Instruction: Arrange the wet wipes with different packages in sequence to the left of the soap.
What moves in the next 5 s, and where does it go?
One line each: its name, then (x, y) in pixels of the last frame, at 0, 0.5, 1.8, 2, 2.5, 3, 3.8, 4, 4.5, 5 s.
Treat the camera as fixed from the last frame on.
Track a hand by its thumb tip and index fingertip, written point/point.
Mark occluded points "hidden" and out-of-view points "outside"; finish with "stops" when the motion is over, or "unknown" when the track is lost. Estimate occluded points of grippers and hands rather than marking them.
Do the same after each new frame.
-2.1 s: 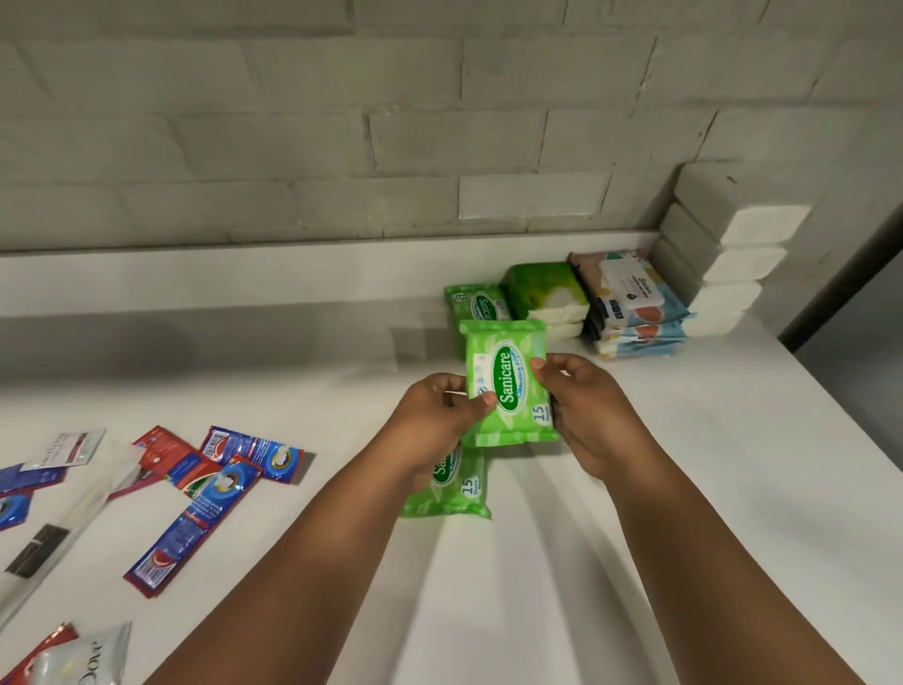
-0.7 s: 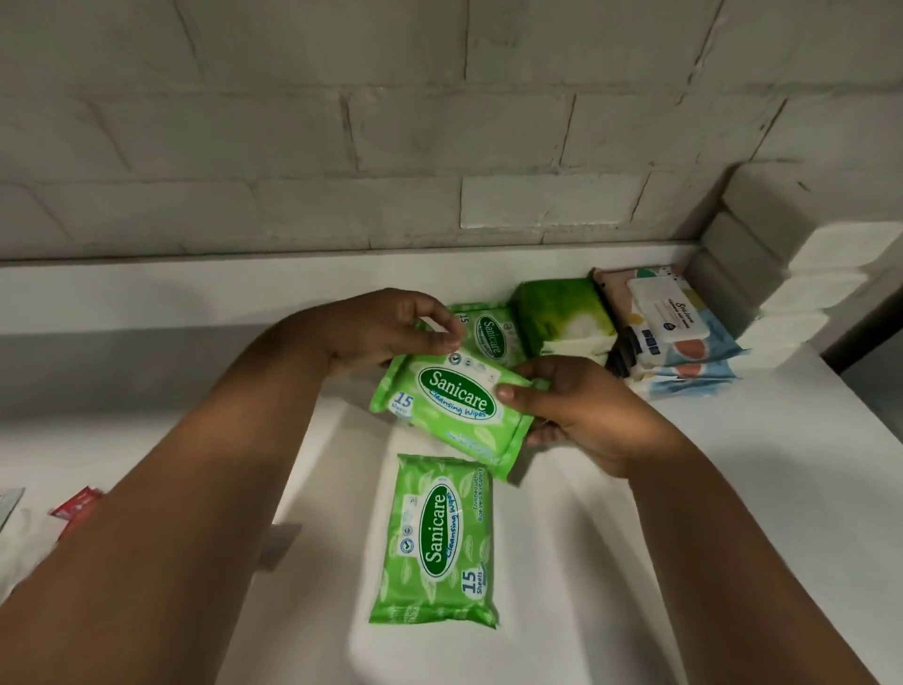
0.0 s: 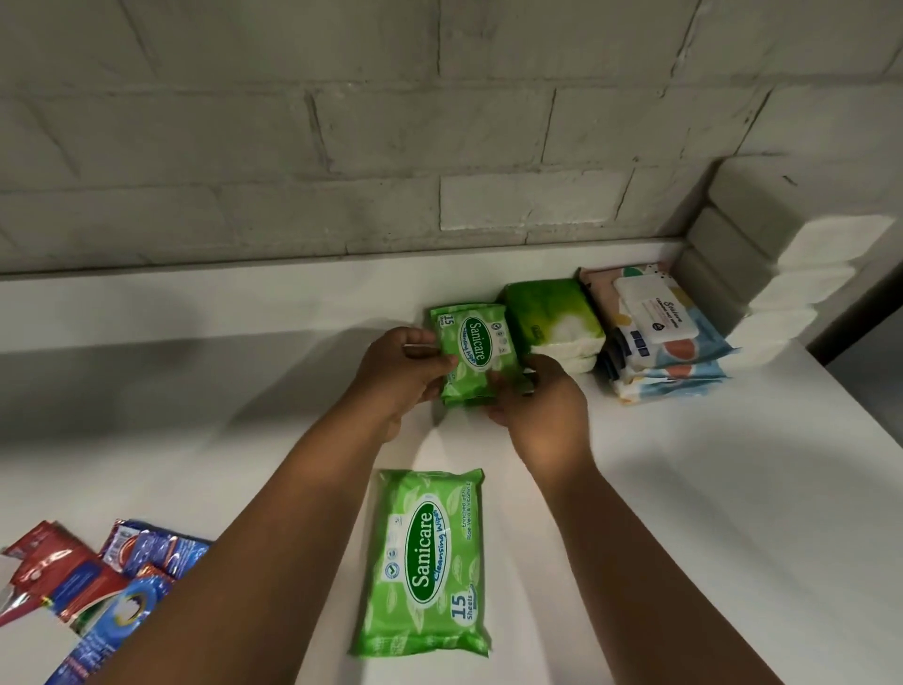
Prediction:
green Sanicare wipes pack: (426, 559) (426, 559) (433, 520) (446, 531) (493, 383) (477, 339) (474, 316) (473, 329) stops
left hand: (456, 358)/(439, 339) (454, 352)/(441, 341) (412, 522)/(395, 507) (438, 519)/(439, 497) (447, 405)/(414, 400) (457, 375)/(440, 363) (409, 361)/(408, 393) (317, 427)/(319, 437) outside outside
right hand: (498, 371)/(501, 369) (487, 370)/(491, 354) (488, 508)/(508, 500) (467, 487)/(474, 438) (516, 405)/(507, 405) (495, 355)/(516, 332) (443, 380)/(452, 359) (348, 454)/(362, 418) outside outside

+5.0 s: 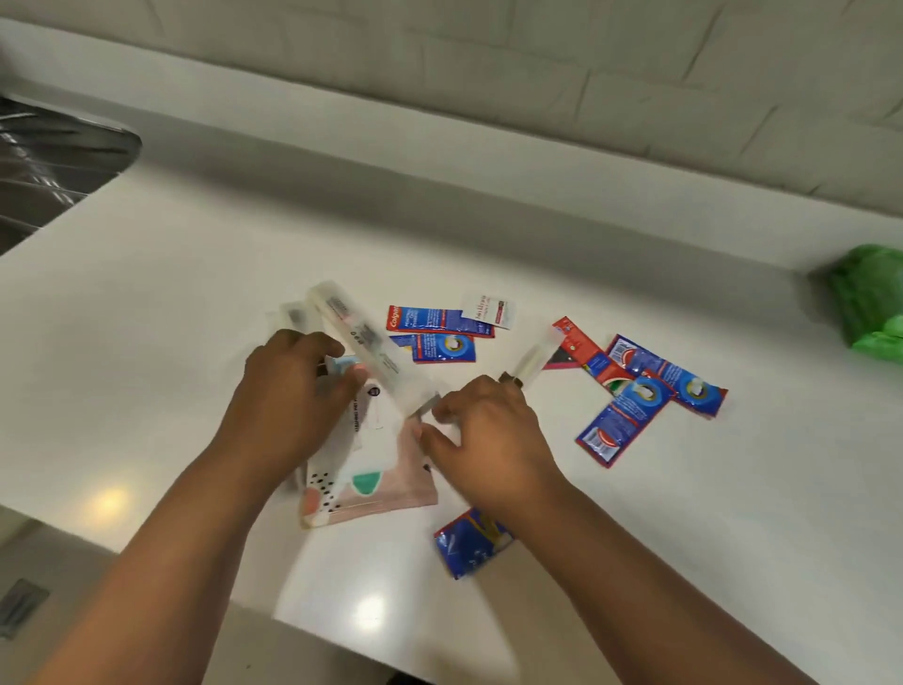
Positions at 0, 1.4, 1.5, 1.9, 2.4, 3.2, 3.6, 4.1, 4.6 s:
pastel patterned wipes pack: (370, 445) (439, 447) (475, 442) (621, 432) outside outside outside outside outside
left hand: (366, 373)/(343, 352) (375, 405)/(365, 386) (395, 409)/(388, 393) (585, 420)/(572, 421) (867, 462)/(848, 449) outside outside outside outside
right hand: (419, 419)/(433, 407) (486, 425)/(497, 446) (523, 423)/(530, 443) (677, 430)/(679, 451) outside outside outside outside outside

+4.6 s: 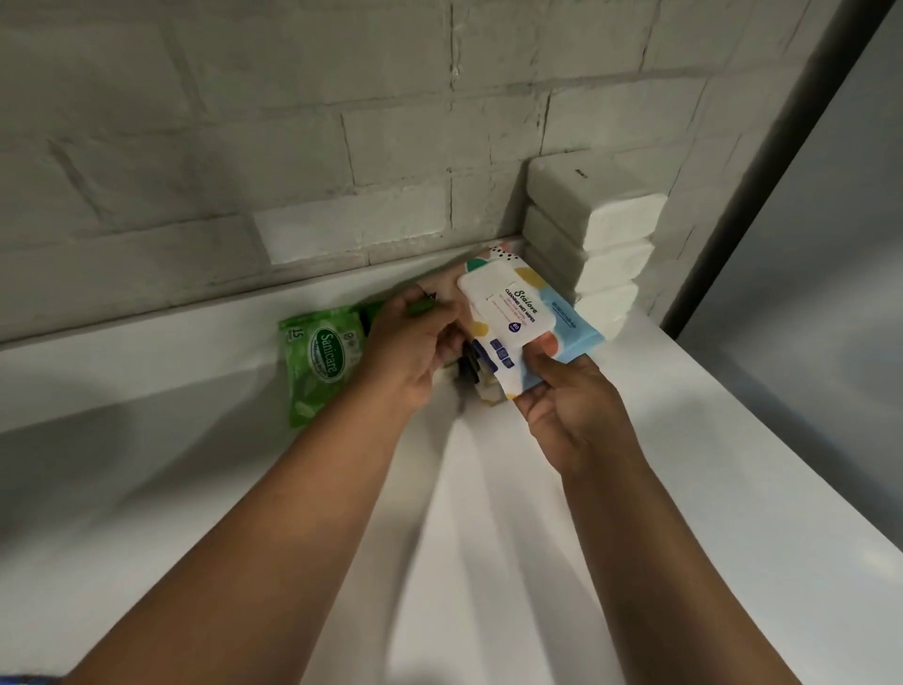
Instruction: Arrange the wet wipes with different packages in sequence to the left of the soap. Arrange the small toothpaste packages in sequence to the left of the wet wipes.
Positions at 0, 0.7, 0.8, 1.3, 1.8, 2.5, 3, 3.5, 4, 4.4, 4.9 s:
pastel patterned wipes pack: (511, 318) (500, 301) stops
left hand: (462, 309)/(453, 290) (459, 295)/(450, 280) (462, 296)/(450, 281) (446, 293)/(438, 294) (223, 439)/(229, 441) outside outside outside outside outside outside
right hand: (531, 340)/(535, 319) (519, 316)/(525, 328) (518, 315)/(524, 331) (524, 337)/(534, 356) (258, 490)/(284, 500) outside outside/(44, 669) outside/(47, 683) (59, 684)/outside outside outside

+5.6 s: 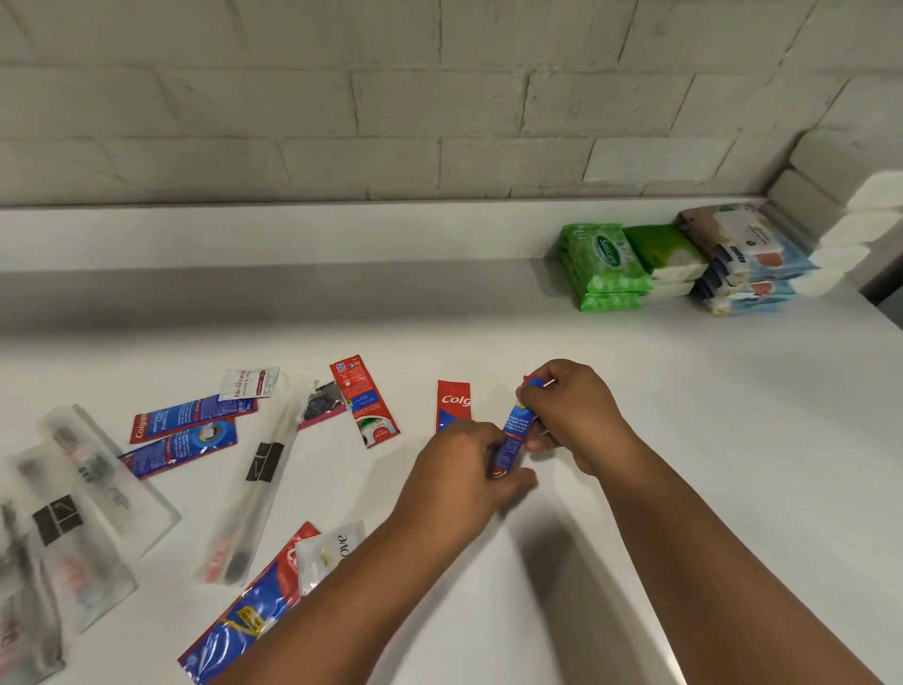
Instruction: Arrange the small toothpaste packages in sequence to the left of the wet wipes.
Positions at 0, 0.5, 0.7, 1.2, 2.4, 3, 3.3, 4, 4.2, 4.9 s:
blue and red Colgate sachet: (453, 407) (453, 407) (455, 431) (467, 418) (514, 282) (520, 281) (519, 282) (518, 282) (540, 265) (548, 271)
blue and red Colgate sachet: (516, 427) (508, 426) (510, 430) (512, 412) (543, 270) (547, 271) (547, 269) (547, 268) hidden hidden
left hand: (534, 464)/(514, 452) (483, 441)/(485, 433) (457, 434)/(458, 418) (476, 437)/(473, 406) (517, 294)/(517, 289) (525, 294)/(520, 276) (506, 258)/(494, 253) (505, 270)/(499, 274) (526, 261)/(513, 260) (538, 278)/(536, 272)
right hand: (522, 391)/(524, 390) (518, 404)/(521, 399) (517, 404)/(523, 402) (514, 451)/(511, 434) (548, 298)/(543, 282) (557, 304)/(550, 284) (535, 299)/(540, 296) (529, 296)/(538, 290) (552, 284)/(554, 279) (557, 297)/(556, 292)

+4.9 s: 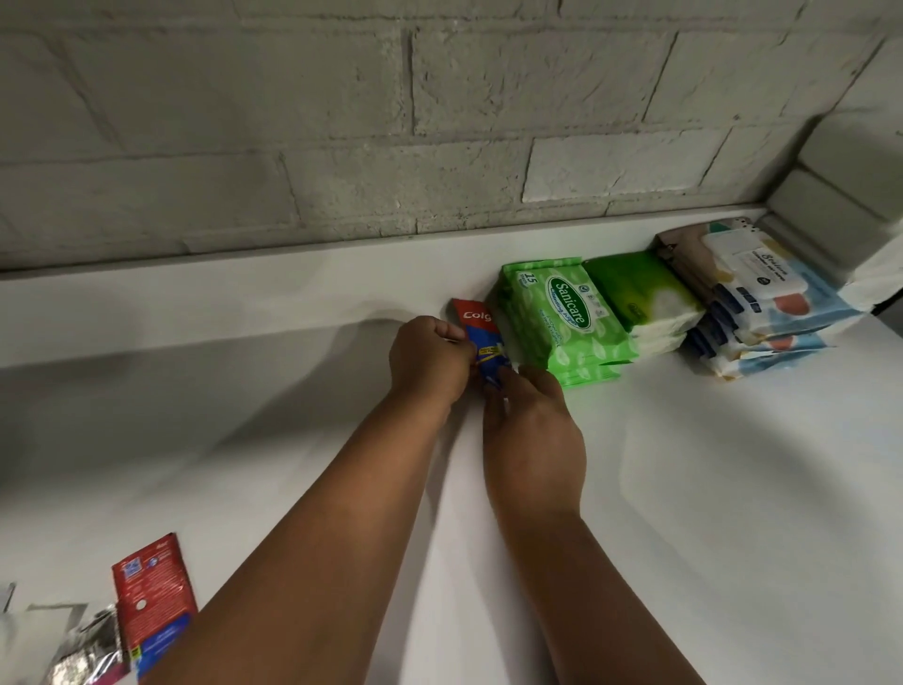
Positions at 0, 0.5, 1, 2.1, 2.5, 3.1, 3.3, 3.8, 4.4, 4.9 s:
red-backed Colgate sachet: (155, 603) (155, 603) (155, 603) (180, 603) (335, 520) (458, 454) (473, 456) (469, 362) (487, 342) (489, 347)
left hand: (471, 346)/(468, 340) (480, 340)/(473, 352) (259, 445)/(256, 469) (158, 617)/(170, 656) (300, 536)/(307, 533) (440, 403)/(429, 341) (452, 462)/(455, 454) (467, 382)/(464, 380) (487, 351)/(473, 344) (474, 344)/(465, 354)
right hand: (498, 387)/(496, 373) (492, 385)/(486, 379) (329, 504)/(347, 508) outside (366, 575)/(378, 555) (506, 450)/(492, 448) (510, 409)/(500, 407) (495, 410)/(493, 408) (520, 401)/(521, 391) (514, 403)/(513, 396)

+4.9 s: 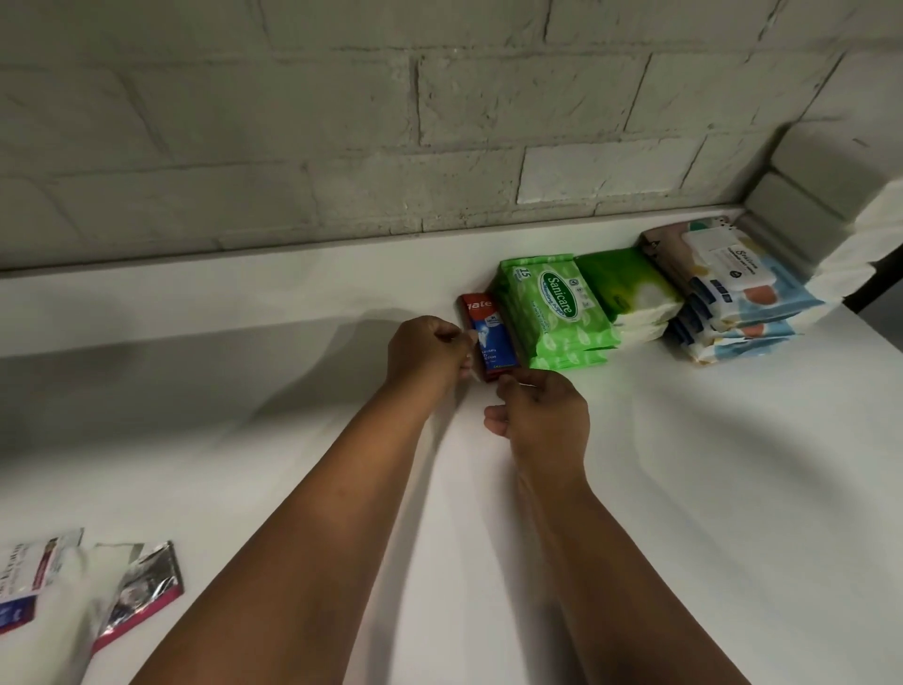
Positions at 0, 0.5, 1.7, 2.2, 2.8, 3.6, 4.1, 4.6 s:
blue and red Colgate sachet: (16, 613) (16, 613) (19, 591) (5, 571) outside outside (352, 481) (452, 420)
blue and red Colgate sachet: outside outside outside outside outside (12, 591) (422, 456) (550, 401)
left hand: (473, 331)/(465, 340) (307, 390)/(310, 403) outside outside outside outside (313, 509)/(301, 522) (451, 420)/(446, 428)
right hand: (508, 382)/(508, 377) (340, 451)/(337, 451) outside outside outside (11, 597)/(3, 625) (431, 492)/(430, 484) (573, 408)/(571, 407)

